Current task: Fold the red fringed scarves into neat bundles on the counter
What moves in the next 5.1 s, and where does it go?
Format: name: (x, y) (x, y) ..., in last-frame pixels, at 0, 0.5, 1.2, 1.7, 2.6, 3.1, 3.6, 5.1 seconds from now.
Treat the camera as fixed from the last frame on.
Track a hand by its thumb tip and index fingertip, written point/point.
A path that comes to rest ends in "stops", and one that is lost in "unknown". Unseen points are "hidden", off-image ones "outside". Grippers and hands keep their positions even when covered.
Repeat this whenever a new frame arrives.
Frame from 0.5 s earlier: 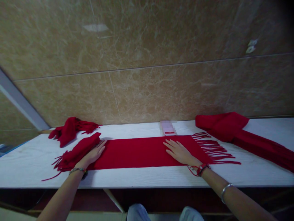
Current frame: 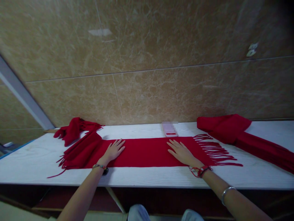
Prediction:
red fringed scarf: (140, 152) (142, 152) (146, 152) (144, 151) (146, 160) (144, 159) (145, 157) (147, 158)
left hand: (124, 147)/(125, 141) (126, 145)/(126, 138) (137, 139)/(138, 140) (123, 140)/(124, 141) (120, 167)/(122, 166) (174, 163)/(173, 153) (181, 159)/(179, 153) unknown
right hand: (169, 150)/(167, 143) (180, 145)/(178, 138) (184, 137)/(182, 137) (195, 136)/(193, 137) (210, 161)/(208, 163) (216, 162)/(208, 159) (212, 151)/(203, 147) (222, 157)/(221, 160)

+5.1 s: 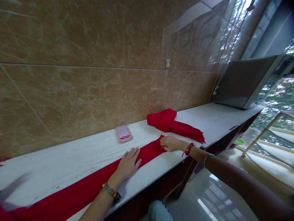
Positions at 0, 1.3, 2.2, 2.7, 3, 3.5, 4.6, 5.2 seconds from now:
red fringed scarf: (94, 184) (95, 183) (94, 184) (95, 183) (95, 184) (83, 189) (94, 169) (86, 166)
right hand: (164, 147)/(164, 150) (160, 140)/(159, 142) (158, 144)/(155, 139) (146, 151)/(142, 144) (145, 153)/(141, 147) (145, 153)/(141, 147) (152, 139)/(150, 139) (147, 138)/(144, 134)

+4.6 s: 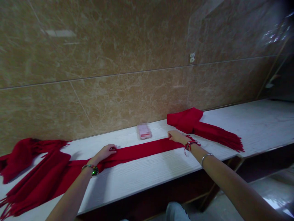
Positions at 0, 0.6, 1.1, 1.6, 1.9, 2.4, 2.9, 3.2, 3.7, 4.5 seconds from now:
red fringed scarf: (120, 156) (115, 153) (114, 155) (114, 154) (114, 154) (113, 154) (114, 154) (115, 153) stops
left hand: (117, 151)/(117, 151) (134, 146)/(133, 138) (135, 148)/(134, 141) (134, 148)/(133, 142) (134, 148)/(133, 141) (140, 154)/(142, 148) (140, 152)/(142, 148) (140, 153)/(144, 149) (139, 150)/(142, 146) (140, 151)/(141, 150)
right hand: (172, 138)/(169, 138) (166, 136)/(164, 132) (175, 134)/(169, 129) (159, 143)/(156, 138) (160, 143)/(157, 137) (155, 150)/(151, 144) (154, 150)/(149, 146) (154, 150)/(149, 144) (154, 149)/(149, 146) (147, 149)/(145, 146)

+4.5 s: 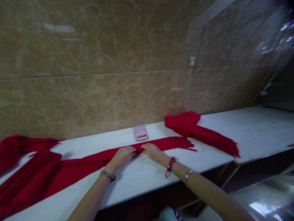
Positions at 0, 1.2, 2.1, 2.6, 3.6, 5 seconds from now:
red fringed scarf: (110, 156) (109, 155) (102, 159) (115, 155) (109, 157) (101, 162)
left hand: (136, 154)/(137, 152) (134, 153)/(135, 153) (123, 158)/(127, 155) (111, 160)/(114, 158) (101, 163)/(104, 160) (68, 178)/(78, 173)
right hand: (143, 152)/(141, 149) (145, 151)/(145, 152) (140, 153)/(139, 154) (128, 161)/(127, 158) (122, 158)/(122, 160) (123, 158)/(123, 161)

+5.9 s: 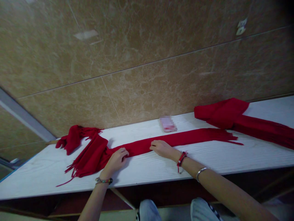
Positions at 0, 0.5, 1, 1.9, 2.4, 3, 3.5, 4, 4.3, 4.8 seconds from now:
red fringed scarf: (138, 147) (145, 145) (146, 145) (149, 144) (149, 144) (149, 144) (145, 147) (140, 149) stops
left hand: (124, 158)/(129, 157) (143, 147)/(145, 144) (144, 148)/(144, 140) (144, 148)/(144, 140) (143, 148)/(144, 140) (144, 148)/(144, 140) (141, 150)/(141, 142) (92, 151)/(91, 140) (73, 148)/(66, 140) (91, 154)/(99, 150)
right hand: (153, 149)/(151, 150) (154, 152)/(148, 151) (153, 156)/(149, 146) (173, 141)/(171, 132) (183, 143)/(178, 135) (164, 143)/(161, 135) (156, 149)/(152, 142) stops

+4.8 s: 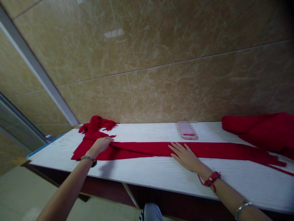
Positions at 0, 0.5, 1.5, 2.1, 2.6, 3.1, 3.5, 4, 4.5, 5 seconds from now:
red fringed scarf: (155, 149) (155, 148) (151, 146) (149, 146) (149, 149) (146, 150) (150, 149) (151, 149) (151, 148) (156, 148)
left hand: (109, 143)/(115, 141) (94, 150)/(101, 146) (107, 155)/(113, 151) (108, 155)/(112, 153) (104, 160)/(111, 156) (132, 153)/(133, 146) (131, 154)/(132, 146) (131, 153)/(132, 146) (149, 149)/(146, 142) (148, 150)/(146, 142)
right hand: (172, 154)/(168, 146) (173, 154)/(169, 146) (147, 157)/(146, 157) (150, 154)/(146, 153) (154, 156)/(149, 155) (157, 156)/(147, 153) (173, 157)/(158, 152) (215, 158)/(193, 150) (158, 152)/(156, 142) (221, 154)/(217, 145)

